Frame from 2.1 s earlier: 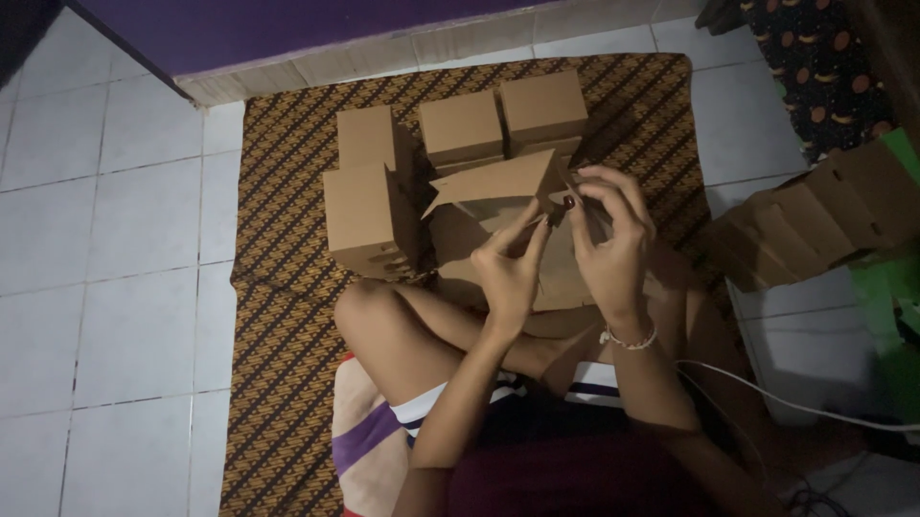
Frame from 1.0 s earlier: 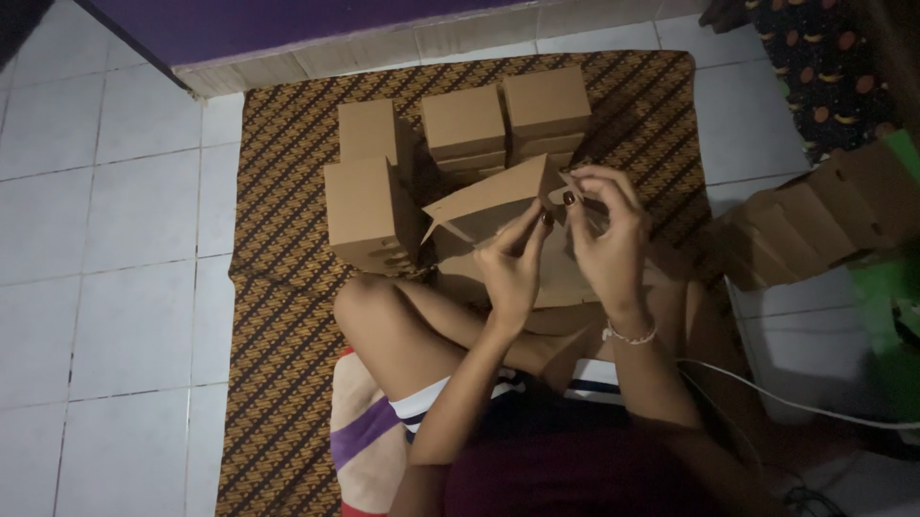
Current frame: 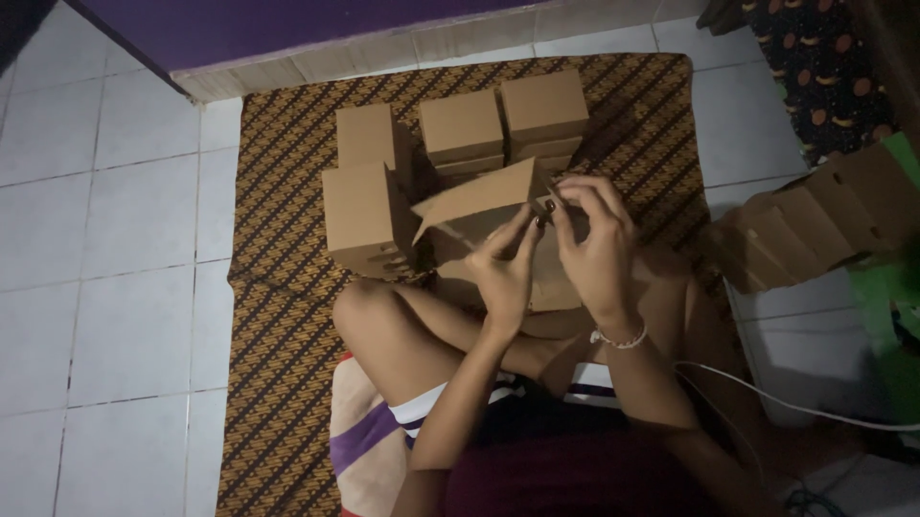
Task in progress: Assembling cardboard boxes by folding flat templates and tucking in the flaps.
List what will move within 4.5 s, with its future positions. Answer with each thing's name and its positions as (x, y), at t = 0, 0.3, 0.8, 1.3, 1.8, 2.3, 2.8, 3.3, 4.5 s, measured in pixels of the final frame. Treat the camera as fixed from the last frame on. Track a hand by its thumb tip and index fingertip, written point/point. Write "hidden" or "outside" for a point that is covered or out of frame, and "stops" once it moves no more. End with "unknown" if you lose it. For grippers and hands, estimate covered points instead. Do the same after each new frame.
brown cardboard box template: (499, 200) (495, 193) (499, 196) (516, 178) (524, 182) (543, 213) (539, 223) (567, 224) (525, 211)
left hand: (537, 225)/(524, 203) (540, 222)/(525, 199) (538, 220)/(533, 199) (521, 212)/(511, 197) (459, 198)/(479, 186) (476, 205)/(480, 197) (540, 230)/(537, 218) (559, 231)/(568, 241) (552, 209)/(563, 217)
right hand: (553, 203)/(556, 200) (559, 201)/(563, 201) (544, 209)/(542, 203) (544, 238)/(528, 205) (564, 246)/(593, 156) (612, 253)/(605, 176) (513, 195)/(517, 176) (542, 193)/(561, 184) (575, 192)/(581, 194)

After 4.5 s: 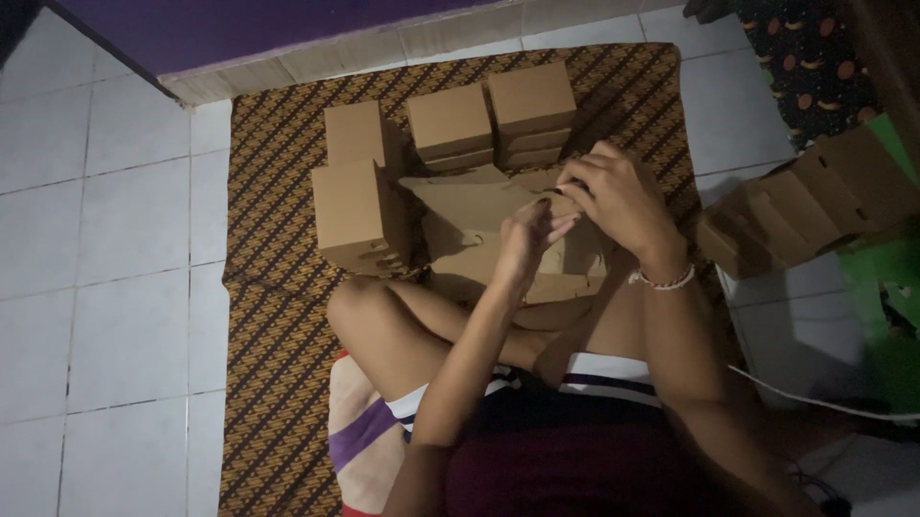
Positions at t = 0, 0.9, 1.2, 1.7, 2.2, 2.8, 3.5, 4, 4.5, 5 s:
brown cardboard box template: (517, 208) (517, 206) (519, 204) (527, 204) (530, 215) (542, 226) (556, 219) (549, 211) (537, 209) (544, 184)
left hand: (544, 205)/(555, 213) (545, 212)/(558, 210) (544, 212)/(551, 219) (585, 235)/(578, 240) (594, 251)/(587, 232) (481, 209)/(523, 228) (505, 219)/(516, 232) (492, 177)/(520, 206) (512, 196)/(519, 201) (541, 189)/(538, 185)
right hand: (566, 188)/(572, 190) (567, 207)/(581, 209) (569, 229)/(580, 229) (552, 213)/(554, 186) (560, 225)/(564, 197) (581, 231)/(569, 222) (587, 225)/(577, 227) (567, 208)/(564, 205) (572, 189)/(569, 188) (595, 157)/(604, 162)

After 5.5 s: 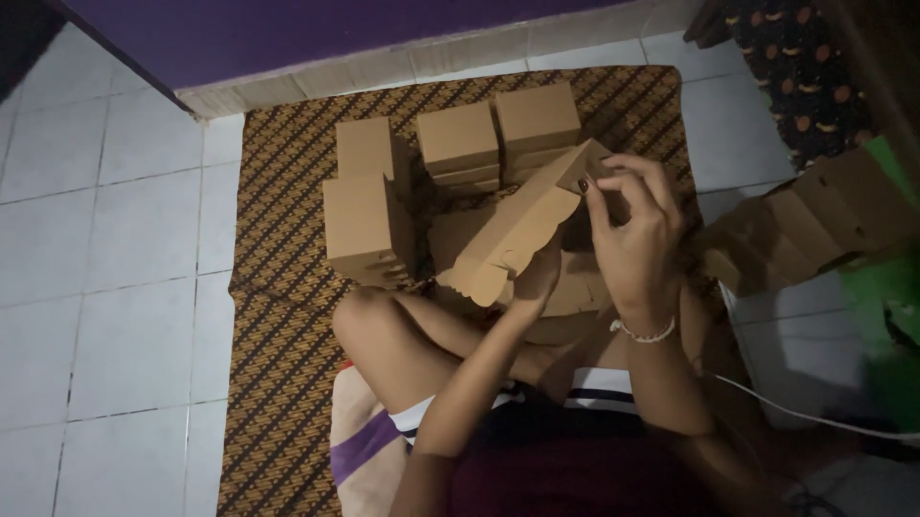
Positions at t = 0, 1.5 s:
brown cardboard box template: (535, 218) (515, 231)
left hand: (524, 237)/(542, 218) (510, 234)/(523, 218)
right hand: (590, 176)/(598, 189) (563, 210)/(565, 195)

